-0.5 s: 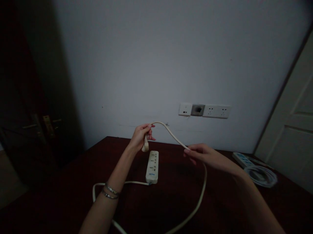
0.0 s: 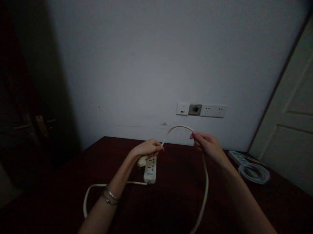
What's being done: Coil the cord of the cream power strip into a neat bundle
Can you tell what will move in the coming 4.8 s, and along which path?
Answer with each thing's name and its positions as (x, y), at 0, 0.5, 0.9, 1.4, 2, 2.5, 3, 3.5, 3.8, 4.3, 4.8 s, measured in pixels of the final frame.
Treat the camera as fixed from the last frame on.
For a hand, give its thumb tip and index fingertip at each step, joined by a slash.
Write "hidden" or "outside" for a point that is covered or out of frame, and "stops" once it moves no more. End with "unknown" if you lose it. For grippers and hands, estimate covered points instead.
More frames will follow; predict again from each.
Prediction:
left hand: (164, 148)/(164, 153) (174, 162)/(181, 161) (177, 152)/(174, 148) (164, 145)/(169, 148) (175, 145)/(178, 141) (175, 145)/(179, 139) (189, 181)/(189, 182) (168, 149)/(169, 151) (162, 150)/(164, 148) (158, 169)/(154, 170) (156, 136)/(157, 139)
right hand: (193, 132)/(191, 139) (175, 140)/(174, 147) (174, 141)/(180, 160) (178, 141)/(176, 150) (188, 137)/(186, 139) (187, 132)/(185, 139) (194, 130)/(193, 138) (194, 131)/(196, 142) (189, 136)/(190, 142) (209, 133)/(212, 136) (197, 134)/(198, 140)

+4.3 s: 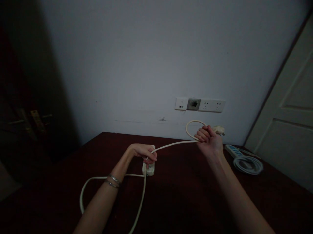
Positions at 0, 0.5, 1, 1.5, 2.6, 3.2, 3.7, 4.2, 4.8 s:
left hand: (156, 162)/(152, 163) (154, 130)/(156, 133) (181, 144)/(181, 139) (188, 148)/(190, 152) (173, 140)/(172, 130) (171, 136)/(171, 134) (166, 132)/(169, 140) (166, 135)/(166, 140) (166, 138)/(172, 144)
right hand: (207, 126)/(209, 130) (195, 127)/(195, 133) (180, 132)/(175, 135) (191, 128)/(189, 132) (187, 127)/(183, 137) (181, 129)/(182, 136) (184, 128)/(182, 137) (183, 130)/(180, 137) (192, 126)/(190, 133)

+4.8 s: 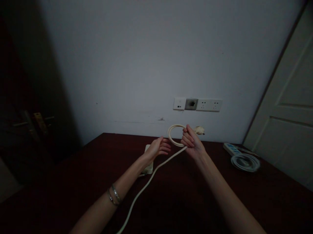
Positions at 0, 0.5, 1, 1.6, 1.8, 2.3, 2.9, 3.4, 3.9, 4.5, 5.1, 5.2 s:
left hand: (163, 137)/(169, 143) (161, 167)/(154, 174) (150, 124)/(152, 126) (186, 137)/(185, 137) (187, 144)/(187, 137) (184, 149)/(185, 140) (171, 136)/(169, 129) (165, 128)/(164, 138) (166, 127)/(159, 138) (164, 128)/(159, 139) (172, 139)/(176, 133) (172, 138)/(176, 133)
right hand: (187, 124)/(185, 131) (210, 118)/(210, 124) (197, 120)/(194, 128) (181, 129)/(178, 135) (182, 128)/(177, 133) (178, 132)/(178, 134) (180, 130)/(179, 133) (178, 130)/(179, 138) (173, 135)/(173, 139) (172, 133)/(176, 141) (174, 129)/(177, 142) (174, 129)/(177, 142)

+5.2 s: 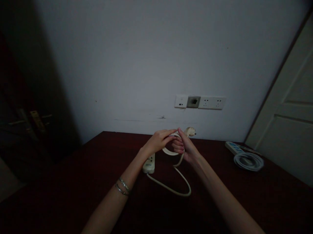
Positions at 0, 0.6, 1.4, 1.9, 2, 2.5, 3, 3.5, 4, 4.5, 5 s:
left hand: (174, 138)/(179, 133) (174, 133)/(177, 131) (196, 169)/(197, 174) (166, 134)/(163, 137) (162, 133)/(161, 135) (171, 132)/(174, 133) (181, 148)/(178, 148) (179, 163)/(172, 161) (171, 140)/(173, 140) (166, 129)/(167, 139) (167, 130)/(163, 140)
right hand: (177, 128)/(180, 142) (178, 131)/(178, 139) (227, 116)/(229, 124) (215, 117)/(216, 127) (200, 123)/(202, 131) (175, 133)/(175, 140) (178, 135)/(177, 136) (190, 127)/(185, 135) (185, 128)/(184, 137) (182, 131)/(182, 137) (181, 131)/(181, 138)

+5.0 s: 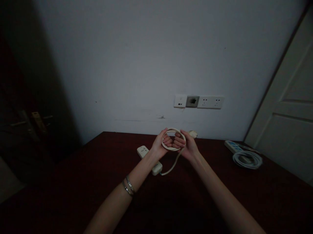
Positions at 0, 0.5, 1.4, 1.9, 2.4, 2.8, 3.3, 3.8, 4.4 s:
cream power strip with cord: (150, 161) (150, 161) (151, 161) (149, 160) (141, 140) (157, 147) (173, 158) (177, 161) (187, 165)
left hand: (167, 129)/(162, 139) (165, 128)/(160, 140) (160, 135)/(165, 133) (149, 166)/(157, 161) (150, 139)/(144, 132) (170, 138)/(160, 133) (187, 154)/(174, 140) (188, 161)/(177, 142) (186, 152)/(183, 160)
right hand: (179, 130)/(180, 137) (178, 135)/(175, 137) (182, 131)/(183, 132) (186, 129)/(188, 130) (182, 132)/(183, 134) (176, 133)/(178, 137) (181, 136)/(181, 134) (187, 127)/(181, 133) (193, 131)/(194, 132)

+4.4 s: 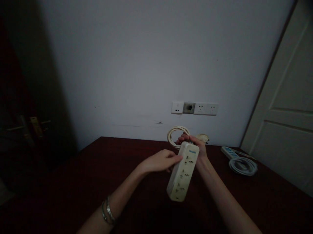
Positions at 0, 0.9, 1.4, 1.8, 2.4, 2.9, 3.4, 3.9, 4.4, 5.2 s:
cream power strip with cord: (183, 172) (173, 177) (170, 172) (168, 166) (165, 169) (177, 190) (179, 188) (182, 188) (174, 182) (160, 172)
left hand: (182, 158)/(179, 166) (166, 133)/(164, 140) (168, 143)/(164, 129) (170, 142)/(173, 145) (164, 136)/(165, 138) (166, 139)/(162, 129) (165, 139)/(164, 140) (163, 135)/(158, 145) (163, 135)/(158, 142) (156, 132)/(150, 139)
right hand: (189, 138)/(189, 138) (175, 144)/(171, 138) (173, 142)/(172, 140) (174, 139)/(175, 135) (174, 138)/(172, 138) (169, 147)/(165, 148) (169, 147)/(167, 149) (169, 144)/(168, 138) (176, 153)/(173, 141) (165, 141)/(159, 135)

